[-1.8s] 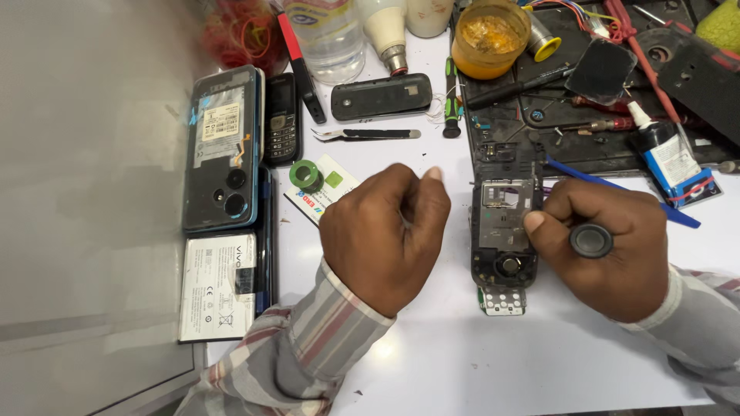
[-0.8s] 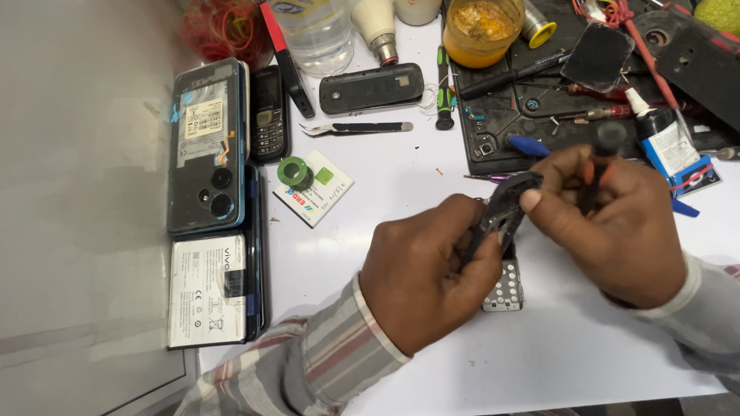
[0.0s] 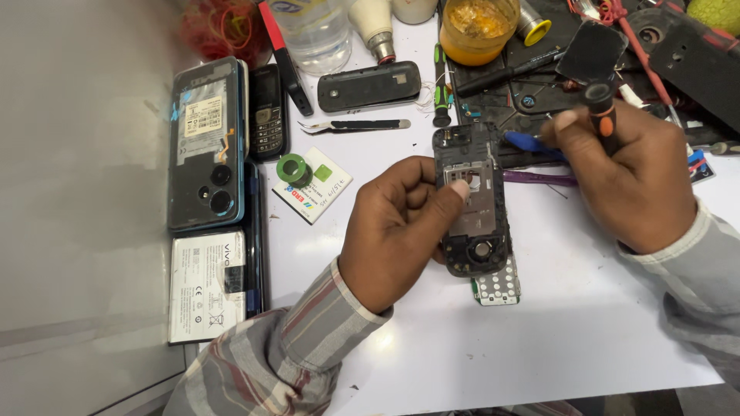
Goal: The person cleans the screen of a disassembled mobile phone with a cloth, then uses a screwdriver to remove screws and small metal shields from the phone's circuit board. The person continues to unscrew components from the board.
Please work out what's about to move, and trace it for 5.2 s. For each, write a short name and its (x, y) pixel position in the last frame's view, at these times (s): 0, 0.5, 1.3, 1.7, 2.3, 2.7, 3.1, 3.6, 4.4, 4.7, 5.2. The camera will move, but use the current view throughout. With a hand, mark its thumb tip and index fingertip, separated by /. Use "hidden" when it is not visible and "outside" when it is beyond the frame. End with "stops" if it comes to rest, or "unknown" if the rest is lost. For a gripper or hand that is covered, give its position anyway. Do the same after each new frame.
black phone housing frame with metal plate: (471, 200) (404, 162) (438, 224) (423, 221) (447, 222) (438, 225) (430, 234) (437, 235) hidden hidden (345, 280)
phone circuit board with screen and keypad contacts: (496, 277) (488, 241) (488, 200) (488, 200) (488, 198) (484, 207) (481, 215) (485, 218) (490, 229) (495, 246) (488, 256)
black and orange screwdriver: (605, 125) (496, 285) (587, 144) (583, 105) (555, 116) (562, 119) stops
small olive cleaning cloth: hidden hidden hidden hidden hidden hidden hidden hidden (556, 210) (596, 194) (492, 245)
left hand: (460, 190)/(463, 192) (387, 148)/(380, 172) (425, 249)/(424, 223) (400, 245)/(398, 216) (463, 231)/(463, 159) (456, 237)/(457, 167) (446, 245)/(448, 175) (450, 246)/(455, 180) (459, 263)/(479, 193) (477, 295)/(480, 225) (483, 292)/(463, 256)
right hand: (567, 130)/(560, 133) (490, 300)/(469, 260) (554, 156)/(558, 134) (579, 125)/(576, 98) (558, 138)/(556, 117) (549, 141)/(547, 123) (666, 80)/(672, 73) outside (576, 223)/(571, 199) (623, 204)/(629, 186) (507, 269)/(502, 245)

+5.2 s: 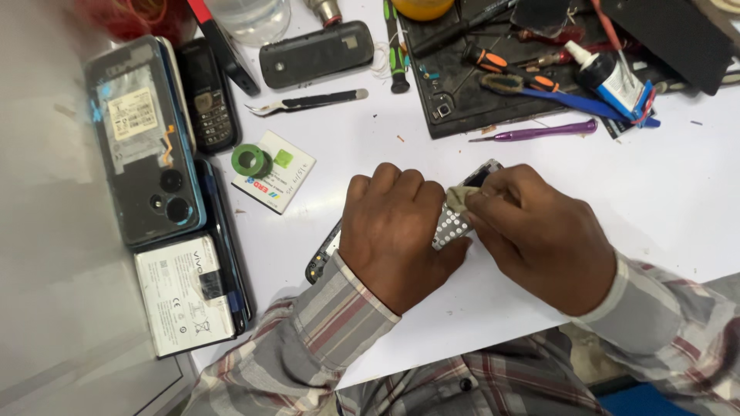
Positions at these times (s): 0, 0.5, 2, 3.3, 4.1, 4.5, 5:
small olive cleaning cloth: (460, 199) (466, 184) (456, 205) (470, 220) (453, 197) (486, 172) (458, 233)
right hand: (476, 220)/(470, 197) (471, 196)/(479, 188) (468, 220)/(471, 205) (487, 240)/(485, 227) (463, 210)/(473, 205) (487, 184)/(507, 178) (475, 246)/(482, 241)

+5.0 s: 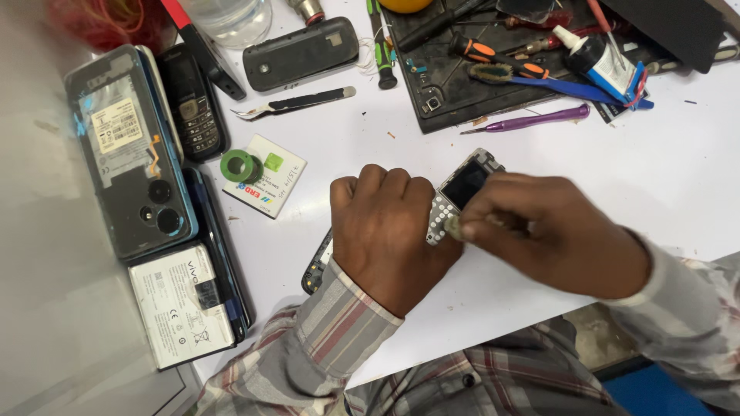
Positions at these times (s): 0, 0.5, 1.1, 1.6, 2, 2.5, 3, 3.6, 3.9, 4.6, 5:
phone circuit board with screen and keypad contacts: (457, 199) (471, 208) (470, 209) (471, 214) (472, 214) (469, 216) (468, 216) (469, 215) (472, 214) (460, 210) (464, 197)
small olive cleaning cloth: (456, 226) (555, 160) (475, 172) (476, 176) (483, 183) (463, 181) (461, 179) (460, 214) (499, 225) (547, 183) (542, 180)
left hand: (453, 235)/(425, 214) (476, 251)/(452, 191) (478, 270)/(464, 130) (477, 278)/(463, 128) (478, 277)/(464, 130) (476, 277)/(464, 131) (475, 276)/(461, 133) (476, 274)/(461, 131) (477, 277)/(464, 135) (479, 254)/(443, 137) (455, 236)/(442, 154)
right hand: (473, 239)/(480, 233) (552, 149)/(558, 137) (489, 190)/(477, 171) (491, 201)/(480, 182) (496, 200)/(487, 184) (474, 198)/(468, 181) (475, 196)/(466, 181) (484, 238)/(468, 225) (533, 242)/(497, 223) (553, 194)/(551, 176) (552, 185)/(559, 169)

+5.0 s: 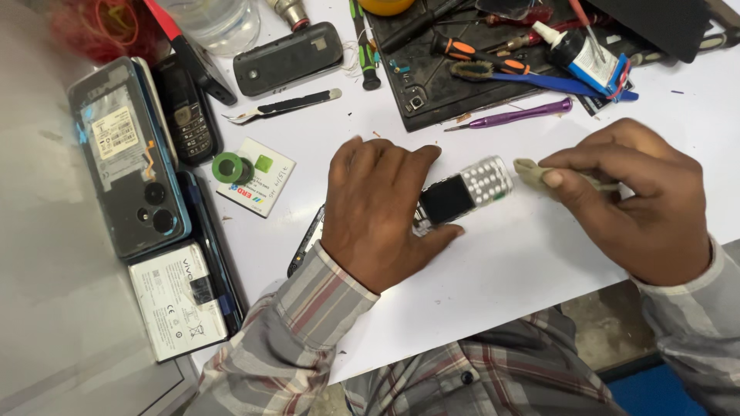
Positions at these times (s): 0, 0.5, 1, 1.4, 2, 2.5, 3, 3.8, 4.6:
small olive cleaning cloth: (536, 176) (490, 174) (456, 165) (475, 177) (466, 172) (496, 159) (483, 188) (468, 160) (500, 146)
left hand: (451, 233)/(435, 152) (461, 228)/(440, 196) (459, 229)/(436, 207) (464, 232)/(441, 210) (462, 229)/(437, 211) (464, 230)/(437, 211) (461, 227)/(436, 209) (461, 230)/(436, 212) (460, 221)/(433, 191)
right hand: (547, 180)/(554, 163) (499, 204)/(494, 179) (468, 180)/(459, 160) (481, 195)/(481, 182) (476, 186)/(477, 172) (498, 174)/(504, 164) (487, 196)/(494, 188) (479, 176)/(483, 170) (507, 161)/(512, 149)

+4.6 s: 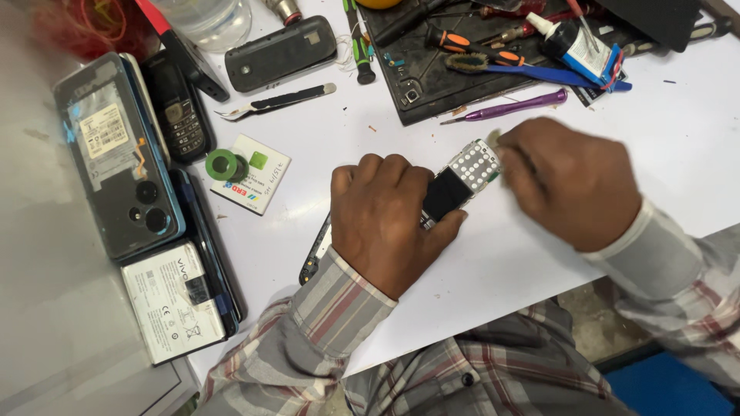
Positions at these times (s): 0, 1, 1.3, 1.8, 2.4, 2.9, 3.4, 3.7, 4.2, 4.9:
phone circuit board with screen and keypad contacts: (458, 185) (449, 182) (396, 190) (416, 215) (410, 211) (420, 226) (417, 215) (419, 216) (410, 214) (409, 215)
small olive cleaning cloth: (495, 141) (492, 187) (471, 181) (440, 177) (405, 220) (437, 175) (430, 150) (452, 172) (417, 174) (405, 208)
left hand: (456, 217)/(429, 187) (423, 172)/(414, 122) (364, 134)/(419, 118) (392, 147)/(452, 164) (355, 135)/(444, 145) (393, 144)/(449, 209) (396, 145)/(447, 191) (388, 144)/(450, 161) (379, 138)/(448, 160) (377, 146)/(439, 166)
right hand: (502, 155)/(506, 144) (499, 180)/(497, 169) (475, 180)/(482, 165) (427, 186)/(430, 159) (428, 245)/(409, 238) (440, 150)/(440, 134) (442, 167)/(436, 149) (482, 191)/(460, 171) (441, 199)/(417, 177) (427, 235)/(409, 217)

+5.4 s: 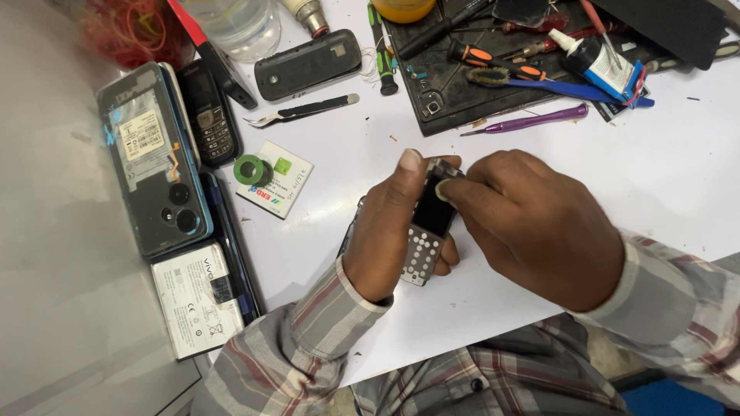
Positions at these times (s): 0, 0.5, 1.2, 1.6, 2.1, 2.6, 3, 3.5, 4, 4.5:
black phone housing frame with metal plate: (351, 226) (351, 226) (351, 226) (351, 226) (351, 226) (351, 226) (351, 226) (351, 226) (400, 233) (494, 163)
phone circuit board with screen and keypad contacts: (430, 223) (429, 225) (421, 225) (433, 226) (423, 222) (428, 223) (420, 193) (333, 114) (353, 102) (442, 186)
small olive cleaning cloth: (445, 188) (444, 188) (446, 181) (447, 177) (419, 217) (427, 220) (544, 129) (578, 126) stops
left hand: (399, 150)/(458, 174) (398, 153)/(463, 179) (394, 152)/(458, 163) (397, 152)/(466, 165) (396, 150)/(459, 163) (399, 154)/(459, 169) (388, 151)/(427, 114) (315, 103)/(274, 40) (331, 123)/(298, 55) (425, 216)/(426, 139)
right hand: (465, 211)/(449, 187) (464, 213)/(447, 190) (443, 250)/(421, 231) (459, 171)/(450, 153) (435, 222)/(433, 208) (436, 239)/(443, 228) (561, 111)/(564, 98) (435, 246)/(391, 226) (421, 257)/(396, 196) (508, 197)/(510, 126)

